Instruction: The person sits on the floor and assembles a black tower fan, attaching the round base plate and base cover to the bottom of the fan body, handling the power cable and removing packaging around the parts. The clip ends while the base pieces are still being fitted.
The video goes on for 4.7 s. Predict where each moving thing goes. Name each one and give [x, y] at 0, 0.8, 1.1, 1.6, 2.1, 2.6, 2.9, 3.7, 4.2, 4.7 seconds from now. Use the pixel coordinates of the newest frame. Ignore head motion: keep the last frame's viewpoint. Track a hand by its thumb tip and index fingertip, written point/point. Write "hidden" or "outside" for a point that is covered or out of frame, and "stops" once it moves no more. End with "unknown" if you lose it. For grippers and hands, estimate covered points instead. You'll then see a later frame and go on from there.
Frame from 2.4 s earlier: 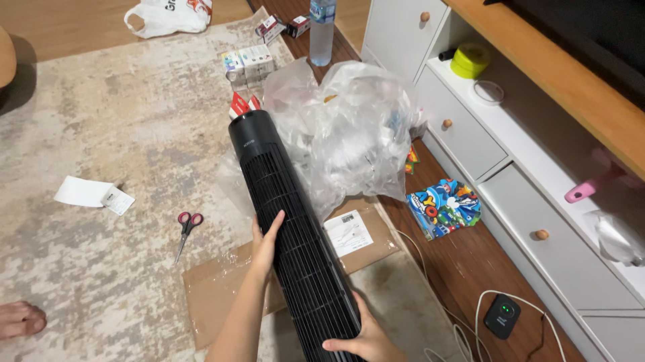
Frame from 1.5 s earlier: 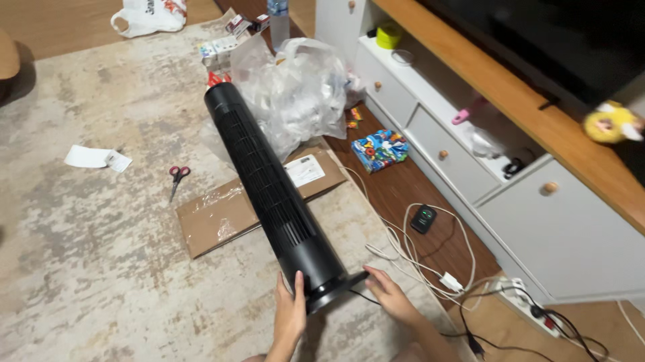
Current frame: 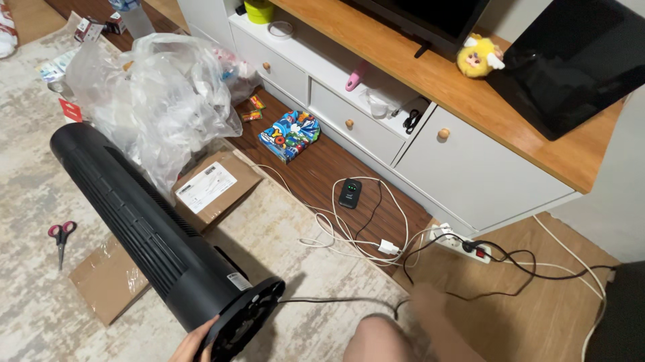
black tower fan with round base: [153, 239] [170, 218] [172, 214] [176, 215] [180, 218] [180, 223] [179, 228] [180, 225] [184, 229] [175, 207]
black power cable with plug: [405, 302] hidden [302, 216] [282, 200] stops
left hand: [213, 333]/[215, 316] [238, 293]/[240, 274] [250, 289]/[253, 270] [266, 301]/[265, 279] [274, 309]/[267, 293] [253, 346]/[254, 319] [243, 359]/[246, 326] [259, 343]/[258, 314] [273, 338]/[270, 314] [230, 258]/[228, 247]
right hand: [413, 294]/[414, 295] [313, 263]/[319, 267] [329, 231]/[322, 207] [316, 267]/[298, 245] [313, 270]/[302, 258] [311, 279]/[302, 267] [308, 284]/[301, 274] [292, 301]/[284, 310] [304, 303]/[281, 300] [268, 253]/[271, 267]

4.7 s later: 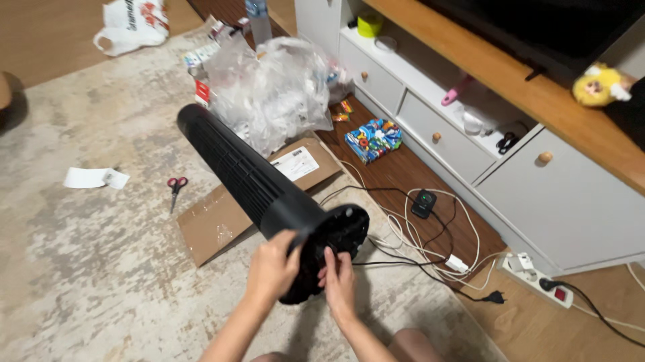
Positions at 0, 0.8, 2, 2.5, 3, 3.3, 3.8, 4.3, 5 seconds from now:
black tower fan with round base: [260, 189] [228, 139] [220, 133] [219, 135] [218, 137] [222, 133] [217, 134] [215, 138] [221, 148]
black plastic locking ring: [333, 257] [276, 173] [265, 169] [269, 172] [271, 174] [277, 173] [274, 185] [270, 185] [270, 195]
left hand: [299, 244]/[299, 234] [232, 119]/[227, 120] [215, 129]/[210, 128] [218, 134]/[215, 132] [224, 137]/[223, 136] [238, 138]/[235, 136] [222, 141]/[219, 139] [221, 149]/[217, 146] [216, 190]/[221, 184]
right hand: [328, 250]/[327, 263] [268, 190]/[292, 182] [259, 183]/[254, 162] [264, 188]/[259, 168] [269, 191]/[261, 160] [250, 211]/[220, 196] [268, 210]/[268, 167] [264, 208]/[253, 181] [268, 215]/[255, 194]

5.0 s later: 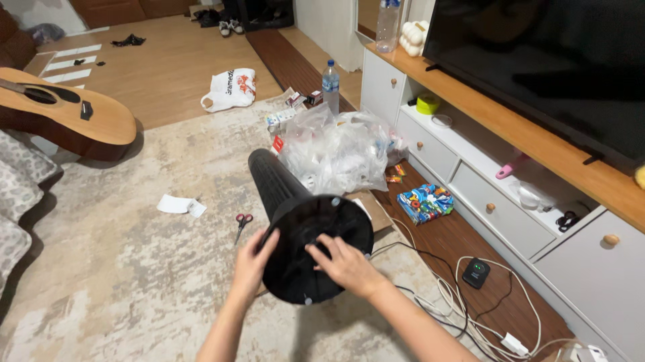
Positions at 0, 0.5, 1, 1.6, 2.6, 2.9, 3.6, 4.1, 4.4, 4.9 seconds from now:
black tower fan with round base: [286, 199] [289, 210] [290, 207] [287, 202] [282, 189] [292, 202] [300, 220] [295, 237] [284, 239] [268, 263]
black plastic locking ring: [322, 248] [328, 285] [326, 271] [321, 263] [316, 238] [334, 257] [357, 296] hidden hidden hidden
left hand: [276, 236]/[279, 231] [282, 256]/[281, 254] [285, 241]/[283, 244] [278, 226]/[276, 231] [261, 199]/[261, 203] [290, 229]/[285, 231] [334, 266]/[330, 264] [361, 316]/[355, 309] [353, 338]/[340, 330] [281, 350]/[313, 357]
right hand: [317, 268]/[309, 246] [319, 293]/[341, 268] [314, 283]/[337, 258] [308, 270]/[332, 248] [300, 239]/[331, 221] [320, 257]/[351, 247] [343, 292]/[362, 298] [352, 328]/[361, 322] [347, 344]/[358, 333] outside

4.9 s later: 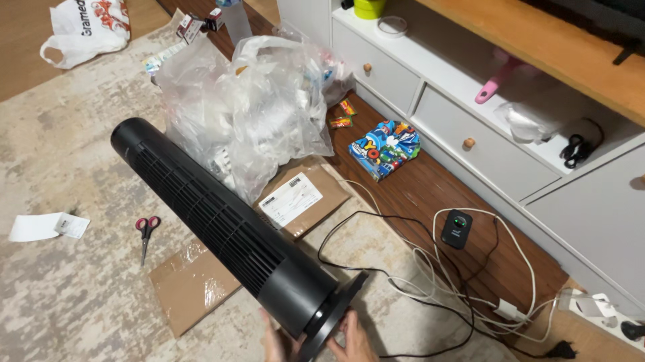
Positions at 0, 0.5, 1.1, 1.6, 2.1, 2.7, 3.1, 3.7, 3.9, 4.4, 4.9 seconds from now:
black tower fan with round base: [224, 227] [226, 206] [244, 207] [234, 212] [229, 212] [226, 215] [228, 218] stops
black plastic locking ring: hidden [334, 280] [349, 291] [336, 299] [324, 297] [321, 301] [319, 305] [324, 308] [325, 308] [333, 297] [332, 298]
left hand: [262, 306]/[296, 300] [257, 269]/[312, 274] [286, 271]/[331, 282] [304, 238]/[233, 229] [287, 230]/[215, 225] [286, 235]/[213, 229] [282, 242]/[211, 235] [286, 243]/[214, 238] [287, 242]/[216, 239] [323, 303]/[315, 278] [323, 297]/[312, 274]
right hand: [326, 335]/[340, 311] [320, 284]/[339, 270] [343, 287]/[356, 290] [329, 294]/[338, 288] [317, 291]/[327, 292] [317, 292]/[324, 296] [307, 305]/[331, 288] [310, 319]/[332, 291] [310, 319]/[334, 290] [318, 308]/[337, 292] [315, 308]/[337, 286]

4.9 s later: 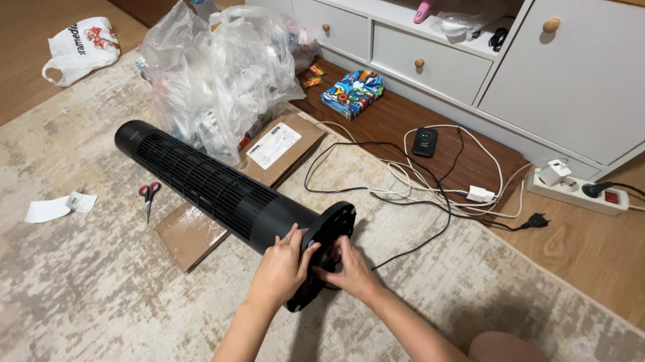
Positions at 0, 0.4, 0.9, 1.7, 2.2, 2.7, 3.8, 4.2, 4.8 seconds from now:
black plastic locking ring: [329, 258] [328, 243] [331, 245] [337, 240] [340, 238] [341, 237] [350, 240] [404, 206] [387, 217]
left hand: [315, 247]/[303, 232] [320, 231]/[309, 217] [329, 222]/[317, 209] [336, 220]/[321, 209] [335, 222]/[323, 212] [330, 225]/[316, 211] [328, 225]/[315, 212] [323, 223]/[311, 210] [277, 249]/[276, 229]
right hand: [314, 270]/[332, 248] [334, 250]/[325, 240] [332, 225]/[323, 234] [343, 223]/[328, 233] [348, 218]/[339, 230] [352, 215]/[345, 220] [346, 249]/[360, 226] [431, 195]/[379, 189] [390, 197]/[379, 206]

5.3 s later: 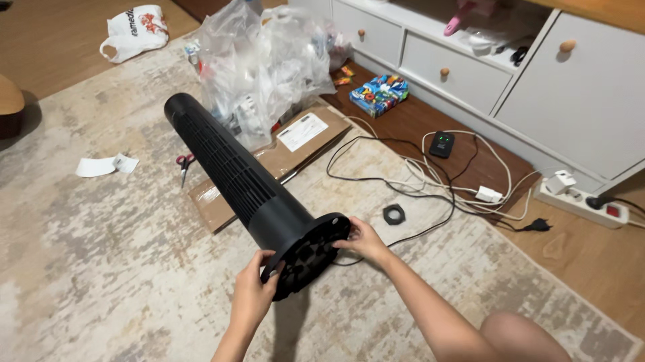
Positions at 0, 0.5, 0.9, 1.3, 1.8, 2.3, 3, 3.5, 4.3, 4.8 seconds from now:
black tower fan with round base: [238, 179] [232, 183] [233, 184] [224, 187] [215, 197] [209, 198] [216, 198] [219, 201] [221, 198] [213, 202]
left hand: [278, 271]/[273, 256] [280, 276]/[261, 264] [288, 253]/[284, 240] [259, 262]/[261, 251] [266, 284]/[255, 283] [254, 296]/[244, 300] [270, 284]/[260, 282] [273, 281]/[267, 282] [291, 266]/[279, 254] [277, 281]/[262, 276]
right hand: [330, 245]/[333, 224] [327, 246]/[323, 227] [321, 258]/[318, 239] [311, 257]/[313, 243] [317, 253]/[309, 242] [317, 251]/[305, 249] [309, 254]/[303, 238] [312, 248]/[315, 237] [312, 247]/[311, 228] [313, 270]/[317, 240]

